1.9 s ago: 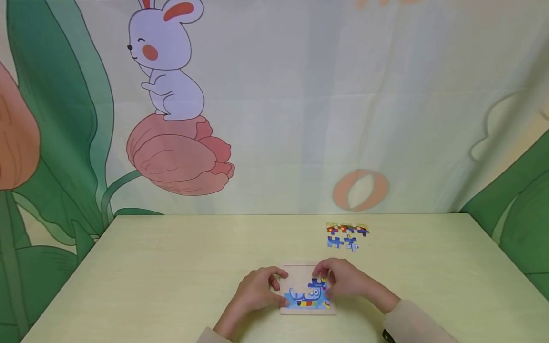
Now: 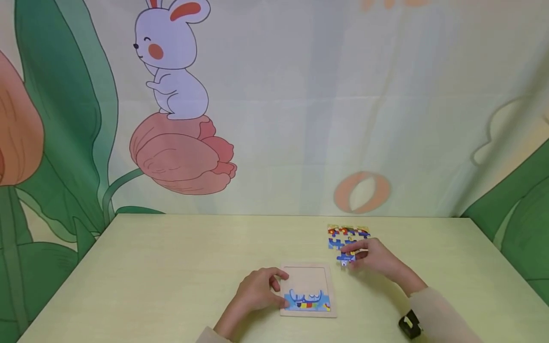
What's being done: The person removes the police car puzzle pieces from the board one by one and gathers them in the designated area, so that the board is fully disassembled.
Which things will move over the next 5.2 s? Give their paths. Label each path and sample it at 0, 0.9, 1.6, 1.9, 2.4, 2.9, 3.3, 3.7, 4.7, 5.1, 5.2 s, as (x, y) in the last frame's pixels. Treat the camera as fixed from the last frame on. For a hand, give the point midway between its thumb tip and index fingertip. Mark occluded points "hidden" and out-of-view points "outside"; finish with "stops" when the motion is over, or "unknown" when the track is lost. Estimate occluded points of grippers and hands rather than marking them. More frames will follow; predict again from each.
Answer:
dark blue and white puzzle piece: (346, 259) (368, 245) stops
right hand: (339, 252) (360, 240) (360, 242) (358, 240) (328, 256) (297, 281) (291, 287) stops

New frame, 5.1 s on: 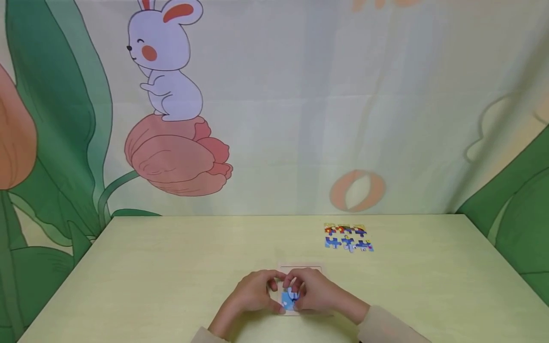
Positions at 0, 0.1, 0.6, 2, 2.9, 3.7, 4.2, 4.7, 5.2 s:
light blue corner puzzle piece: (289, 299) (289, 298) (296, 285) (332, 256) stops
right hand: (289, 288) (288, 288) (294, 275) (326, 253) (317, 262) (303, 286) stops

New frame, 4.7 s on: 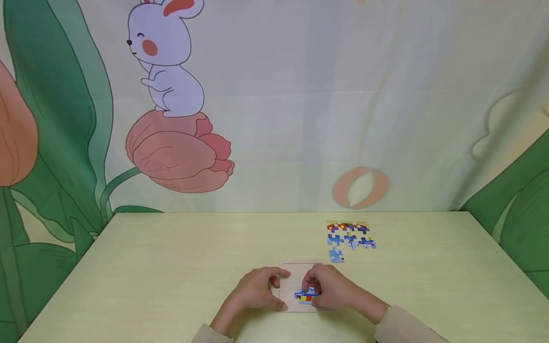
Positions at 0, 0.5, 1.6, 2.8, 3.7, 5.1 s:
blue puzzle piece with red and yellow squares: (307, 294) (310, 291) (356, 253) (355, 255) hidden (354, 257)
right hand: (307, 287) (308, 284) (348, 245) (346, 252) (323, 271) (317, 288)

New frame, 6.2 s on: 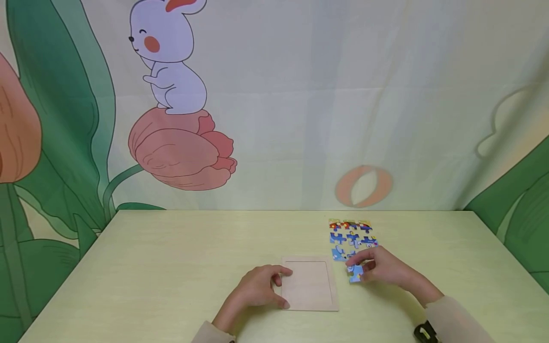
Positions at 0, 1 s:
light blue corner puzzle piece with yellow mark: (355, 272) (378, 255)
right hand: (347, 265) (368, 249)

